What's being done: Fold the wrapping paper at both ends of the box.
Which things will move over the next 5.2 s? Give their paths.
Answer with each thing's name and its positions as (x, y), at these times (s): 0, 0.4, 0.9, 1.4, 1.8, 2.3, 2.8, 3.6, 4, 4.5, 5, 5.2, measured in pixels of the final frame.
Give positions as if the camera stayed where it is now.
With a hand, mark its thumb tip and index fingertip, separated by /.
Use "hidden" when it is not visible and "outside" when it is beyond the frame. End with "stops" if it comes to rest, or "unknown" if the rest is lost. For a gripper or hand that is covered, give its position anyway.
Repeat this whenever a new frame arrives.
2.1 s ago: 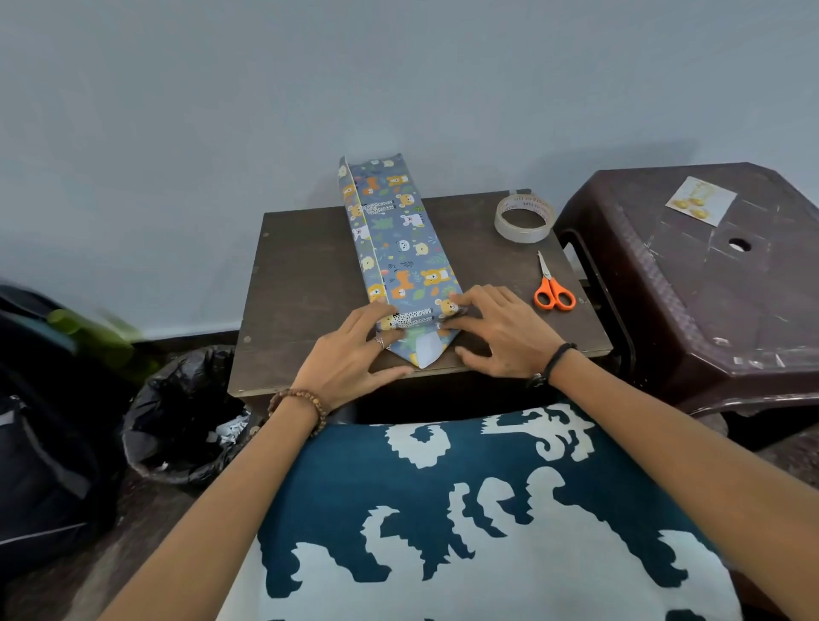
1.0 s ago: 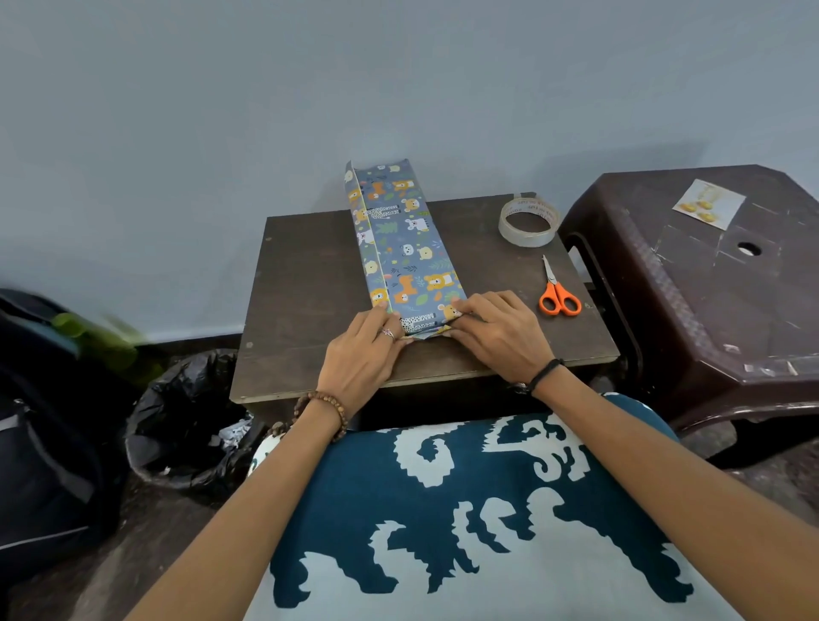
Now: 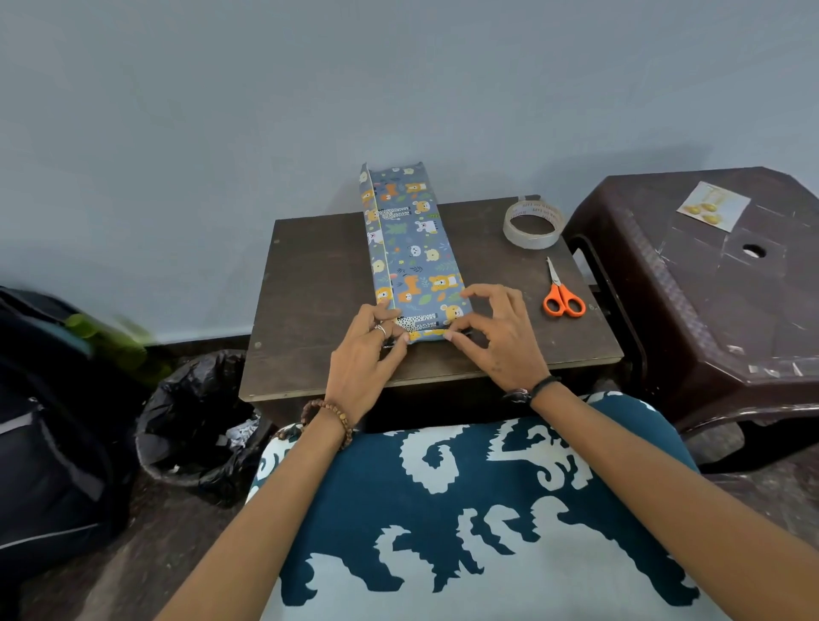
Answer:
left hand: (402, 331)/(402, 340) (404, 334)/(404, 342) (408, 332)/(406, 325) (412, 340)/(411, 334) (414, 342)/(411, 337) (415, 343)/(410, 338) (412, 341)/(403, 343) (409, 333)/(399, 336) (406, 331)/(413, 327) (406, 328)/(404, 312) (408, 324)/(407, 306) (415, 351)/(403, 291)
right hand: (447, 328)/(453, 332) (443, 324)/(449, 317) (436, 336)/(443, 335) (442, 335)/(451, 326) (448, 322)/(454, 326) (445, 328)/(451, 340) (446, 325)/(446, 334) (439, 326)/(448, 327) (437, 321)/(446, 317) (436, 324)/(453, 311) stops

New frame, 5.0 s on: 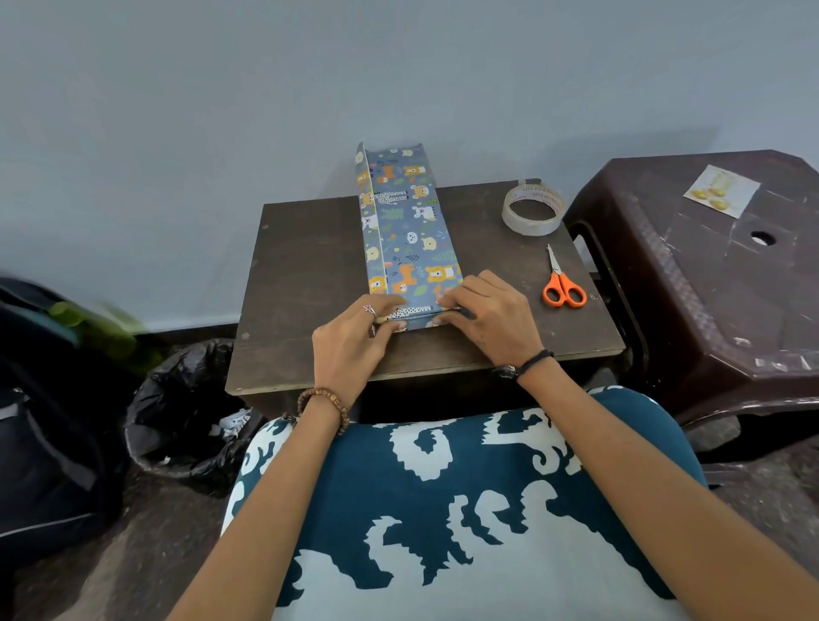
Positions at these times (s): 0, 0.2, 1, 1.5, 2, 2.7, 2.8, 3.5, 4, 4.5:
long box in blue patterned wrapping paper: (407, 232) (406, 233) (410, 230) (400, 226) (398, 223) stops
roll of clear tape: (532, 210) (532, 210) (532, 210) (532, 210) (532, 210) (532, 210) (532, 210) (530, 238) (527, 238) (520, 235)
left hand: (401, 315)/(400, 296) (409, 343)/(396, 280) (397, 319)/(396, 278) (439, 303)/(441, 283) (442, 297)/(446, 283) stops
right hand: (435, 307)/(448, 302) (436, 303)/(447, 303) (446, 314)/(444, 281) (449, 317)/(451, 262) (512, 267)/(501, 253) (539, 167)/(537, 171) (530, 170)/(536, 172) (512, 209)/(515, 215) (507, 209)/(509, 210) (501, 203)/(513, 199)

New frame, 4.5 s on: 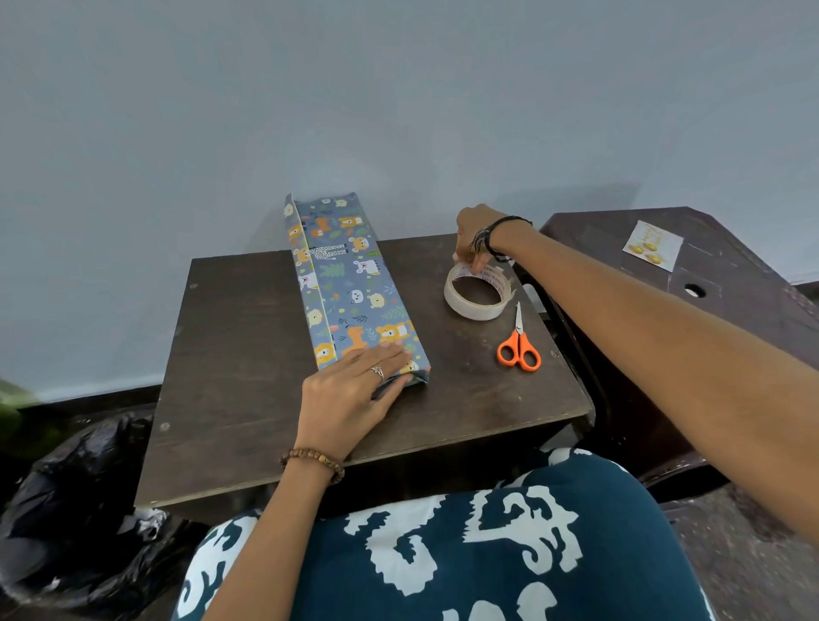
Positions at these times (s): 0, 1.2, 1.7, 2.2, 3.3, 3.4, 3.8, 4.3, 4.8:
roll of clear tape: (477, 291) (494, 290) stops
small piece of clear tape: hidden (464, 343) (433, 371) (426, 375) stops
right hand: (457, 257)/(469, 255) (469, 342)/(464, 343) (438, 383)/(435, 377) (430, 384)/(431, 376) (428, 425)/(415, 370) (425, 424)/(416, 371) (434, 437)/(413, 368) (439, 395)/(422, 365) (429, 368)/(439, 363)

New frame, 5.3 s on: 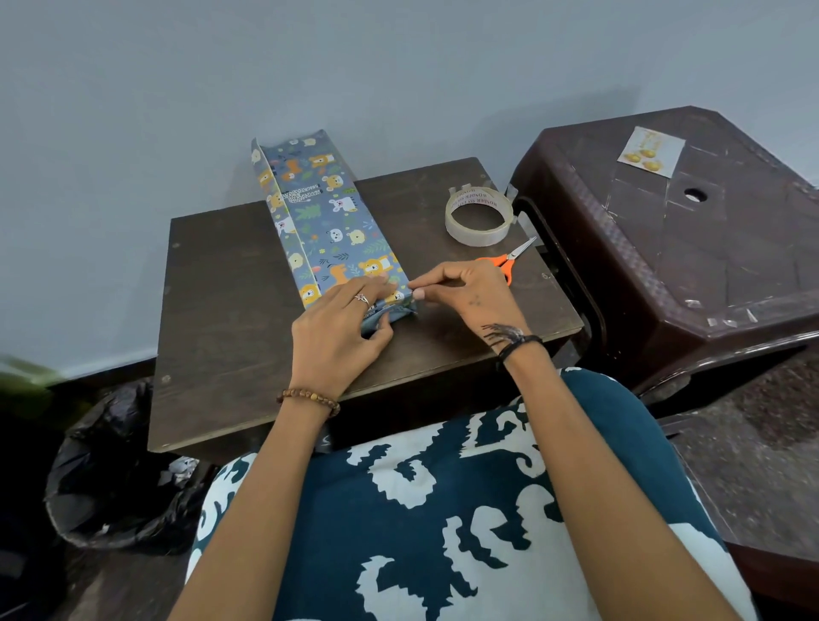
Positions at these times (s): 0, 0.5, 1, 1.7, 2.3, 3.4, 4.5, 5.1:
left hand: (385, 310)/(391, 287) (398, 300)/(390, 285) (390, 304)/(393, 286) stops
right hand: (415, 293)/(411, 285) (430, 284)/(424, 277) (415, 300)/(416, 293) (409, 305)/(408, 275) (426, 265)/(419, 250) (457, 184)/(458, 187) (441, 178)/(443, 188) (426, 155)/(436, 179)

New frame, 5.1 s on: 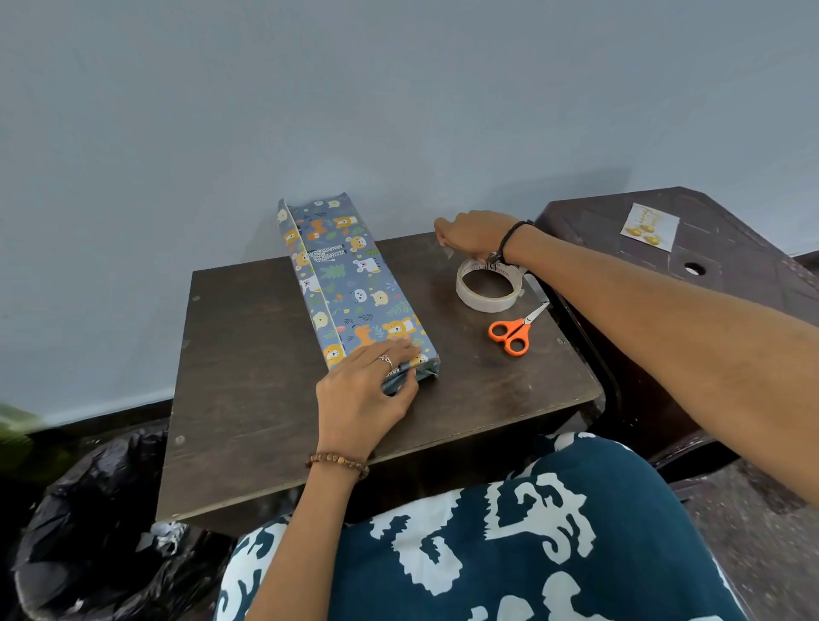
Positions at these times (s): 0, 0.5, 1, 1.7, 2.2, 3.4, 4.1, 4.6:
small piece of clear tape: (447, 250) (435, 242) (405, 393) (375, 435) (369, 431) (354, 401) (352, 399) (348, 396)
left hand: (414, 365)/(422, 348) (392, 339)/(400, 323) (396, 381)/(419, 404) (361, 434)/(366, 426) (355, 429)/(356, 422) (344, 403)/(349, 385) (343, 396)/(343, 376) (344, 389)/(344, 373)
right hand: (445, 223)/(455, 245) (446, 225)/(442, 233) (420, 379)/(406, 375) (431, 409)/(407, 395) (376, 426)/(378, 428) (364, 402)/(365, 403) (357, 399)/(363, 405) (352, 394)/(370, 397)

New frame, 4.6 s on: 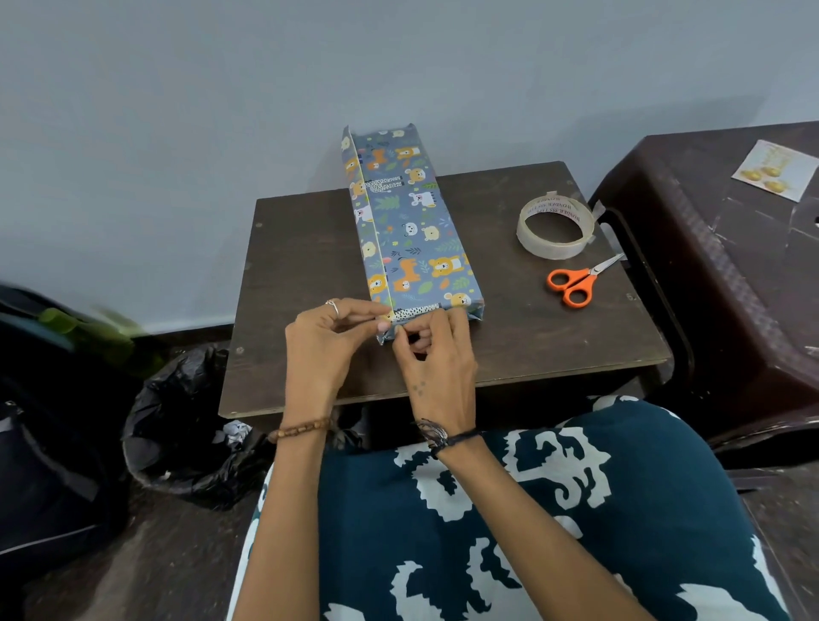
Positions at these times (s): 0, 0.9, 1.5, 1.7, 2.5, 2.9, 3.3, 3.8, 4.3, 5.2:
long box in blue patterned wrapping paper: (403, 220) (400, 219) (403, 219) (404, 221) (405, 221) (405, 219) (405, 223) (404, 221) (405, 222) (369, 246)
left hand: (387, 321)/(387, 304) (371, 299)/(380, 285) (397, 321)/(388, 281) (409, 334)/(405, 278) (409, 327)/(396, 272) (411, 328)/(397, 275) (407, 344)/(383, 273) (388, 325)/(372, 276) (357, 293)/(369, 277) (382, 296)/(345, 187)
right hand: (394, 327)/(412, 332) (402, 323)/(414, 304) (438, 320)/(418, 295) (506, 304)/(482, 269) (467, 307)/(467, 283) (477, 303)/(471, 279) (491, 296)/(472, 270) (456, 308)/(461, 279) (485, 276)/(477, 250) (487, 278)/(494, 249)

